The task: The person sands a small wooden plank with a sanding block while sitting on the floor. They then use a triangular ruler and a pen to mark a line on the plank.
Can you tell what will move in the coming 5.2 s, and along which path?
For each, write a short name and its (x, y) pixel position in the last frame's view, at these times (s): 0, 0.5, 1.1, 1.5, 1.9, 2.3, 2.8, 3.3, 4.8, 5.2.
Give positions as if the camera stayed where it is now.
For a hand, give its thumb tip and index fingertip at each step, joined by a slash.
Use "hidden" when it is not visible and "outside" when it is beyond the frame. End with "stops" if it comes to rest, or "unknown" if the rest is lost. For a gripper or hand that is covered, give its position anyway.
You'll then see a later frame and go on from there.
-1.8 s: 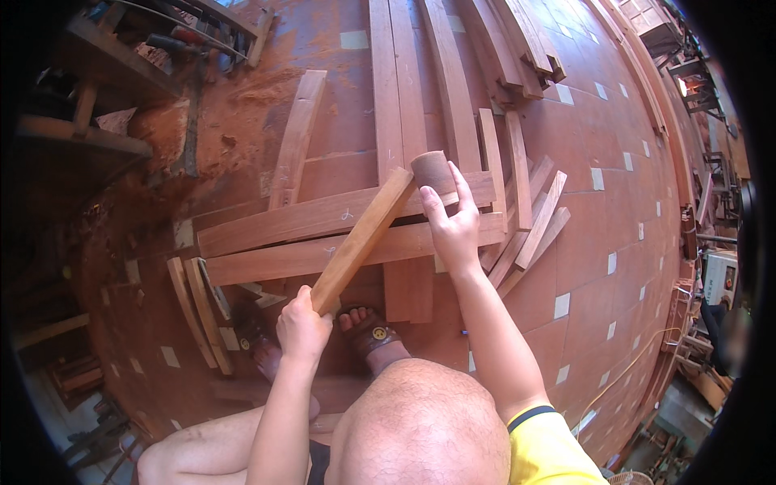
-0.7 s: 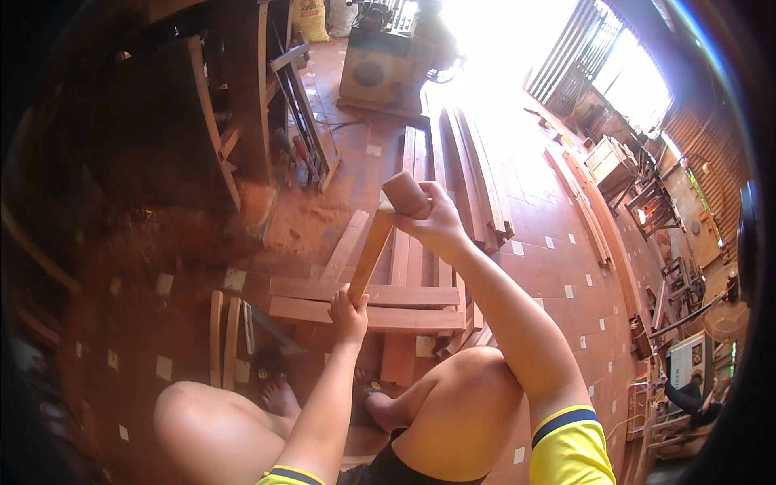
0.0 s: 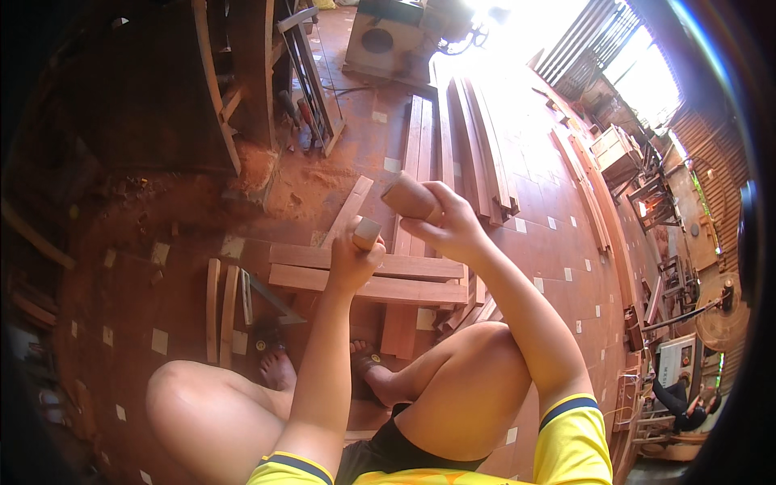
small square wooden plank: (365, 238) (371, 243) (371, 235) (361, 243) (372, 245) (376, 241) (354, 232) (344, 234) (338, 239) (342, 242)
cylindrical sanding block: (410, 198) (396, 224) (401, 211) (382, 230) (392, 227) (400, 217) (402, 209) (375, 227) (368, 228) (376, 223)
left hand: (378, 245)/(376, 237) (383, 239)/(379, 231) (379, 239)/(377, 232) (378, 239)/(377, 231) (383, 243)/(384, 227) (386, 242)/(384, 232) (367, 236)/(366, 228) (362, 237)/(358, 225) (356, 241)/(350, 230) (360, 245)/(358, 237)
right hand: (401, 227)/(410, 191) (397, 255)/(398, 209) (397, 242)/(397, 191) (390, 250)/(383, 198) (399, 254)/(388, 204) (399, 247)/(392, 198) (395, 237)/(402, 193) (374, 248)/(377, 206) (368, 254)/(366, 209) (375, 244)/(377, 203)

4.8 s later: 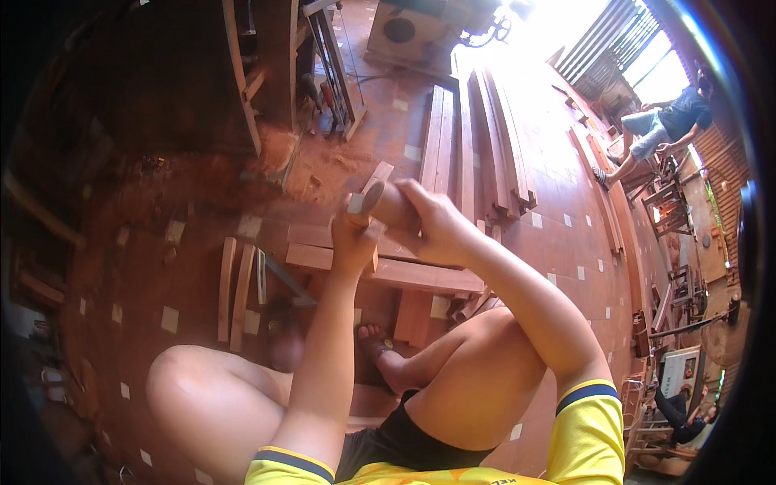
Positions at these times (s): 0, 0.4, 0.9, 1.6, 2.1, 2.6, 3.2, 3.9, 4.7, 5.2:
small square wooden plank: (359, 218) (362, 221) (384, 230) (376, 217) (367, 220) (366, 220) (368, 215) (364, 220) (376, 223) (367, 219)
cylindrical sanding block: (392, 206) (399, 202) (413, 203) (411, 200) (397, 209) (398, 211) (399, 195) (392, 206) (405, 203) (397, 216)
left hand: (377, 221)/(371, 210) (381, 226)/(379, 218) (397, 238)/(390, 225) (394, 222)/(384, 211) (386, 221)/(384, 208) (385, 222)/(380, 211) (379, 223)/(379, 212) (384, 222)/(380, 212) (391, 225)/(389, 212) (386, 224)/(385, 207)
right hand: (390, 233)/(390, 188) (397, 223)/(401, 183) (412, 233)/(408, 187) (410, 231)/(409, 176) (404, 235)/(402, 184) (403, 233)/(400, 181) (400, 223)/(400, 173) (398, 229)/(394, 177) (408, 229)/(405, 176) (406, 239)/(398, 184)

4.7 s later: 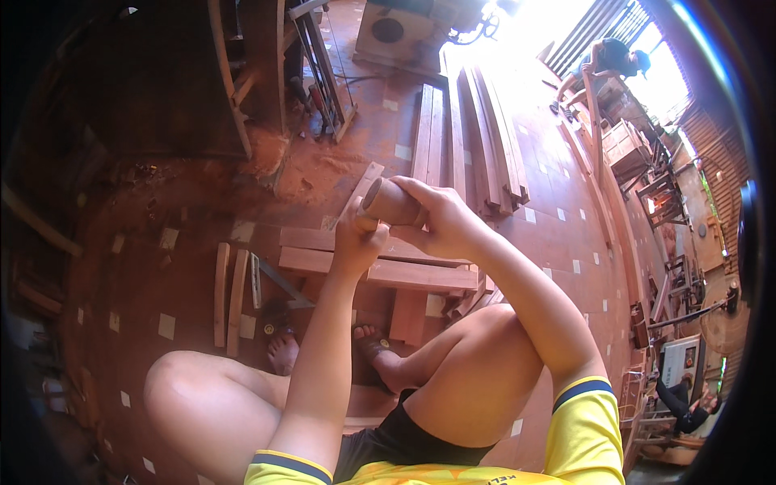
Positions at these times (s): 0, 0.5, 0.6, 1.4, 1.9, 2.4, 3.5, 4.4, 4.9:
cylindrical sanding block: (393, 202) (385, 216) (391, 199) (394, 200) (390, 208) stops

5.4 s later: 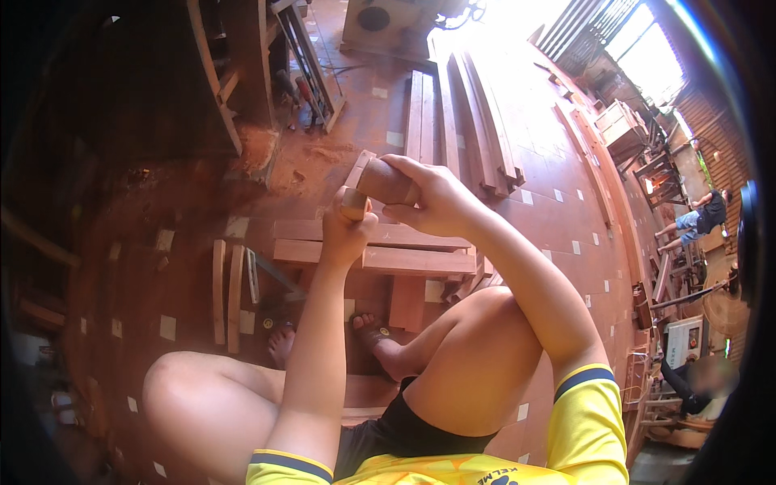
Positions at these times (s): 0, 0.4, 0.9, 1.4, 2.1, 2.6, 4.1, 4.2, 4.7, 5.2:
small square wooden plank: (353, 209) (342, 206) (336, 207) (341, 206) (351, 209) (364, 213) (358, 220) (351, 215) (372, 222) (369, 219)
cylindrical sanding block: (387, 183) (379, 198) (394, 179) (387, 171) (372, 185) (373, 182) (374, 186) (380, 186) (379, 184) (387, 185)
left hand: (370, 214)/(367, 203) (362, 209)/(356, 202) (351, 211)/(350, 206) (356, 211)/(354, 206) (368, 212)/(367, 197) (381, 218)/(379, 194) (371, 225)/(370, 212) (367, 222)/(364, 209) (382, 229)/(381, 216) (378, 228)/(378, 219)
right hand: (393, 214)/(386, 160) (388, 223)/(375, 168) (394, 206)/(394, 168) (387, 198)/(388, 159) (379, 209)/(381, 164) (378, 212)/(380, 167) (379, 211)/(379, 167) (381, 212)/(382, 168) (382, 208)/(382, 168) (390, 211)/(389, 169)

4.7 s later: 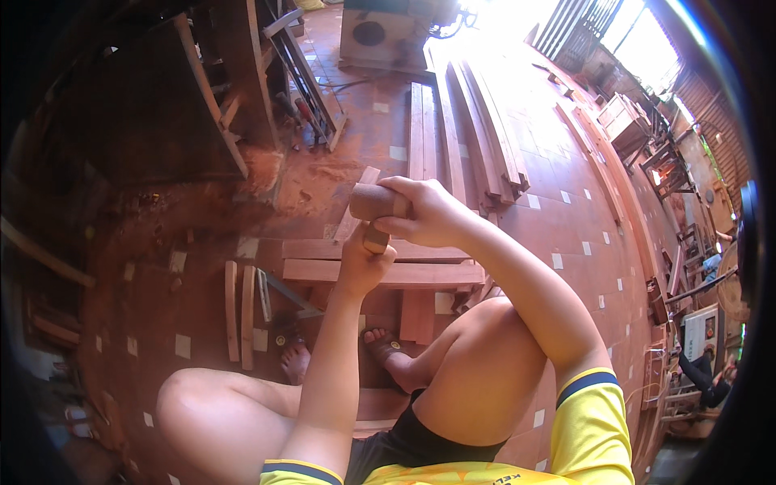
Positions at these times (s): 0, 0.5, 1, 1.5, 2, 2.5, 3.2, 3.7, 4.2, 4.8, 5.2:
small square wooden plank: (375, 240) (372, 238) (361, 236) (375, 240) (375, 240) (364, 235) (364, 237) (366, 224) (359, 223) stops
cylindrical sanding block: (378, 204) (386, 205) (390, 204) (385, 207) (385, 206) (393, 207) (379, 209) (403, 182) (381, 209) stops
left hand: (385, 246)/(383, 234) (382, 246)/(380, 237) (373, 240)/(373, 231) (386, 248)/(385, 236) (386, 248)/(387, 237) (378, 246)/(379, 235) (376, 242)/(377, 232) (386, 227)/(369, 206) (374, 225)/(359, 203) stops
right hand: (382, 228)/(381, 188) (389, 230)/(387, 189) (392, 230)/(390, 186) (387, 231)/(386, 191) (391, 232)/(390, 190) (394, 231)/(393, 190) (383, 232)/(383, 193) (402, 207)/(408, 168) (386, 233)/(387, 189) (383, 231)/(386, 185) (380, 229)/(386, 185)

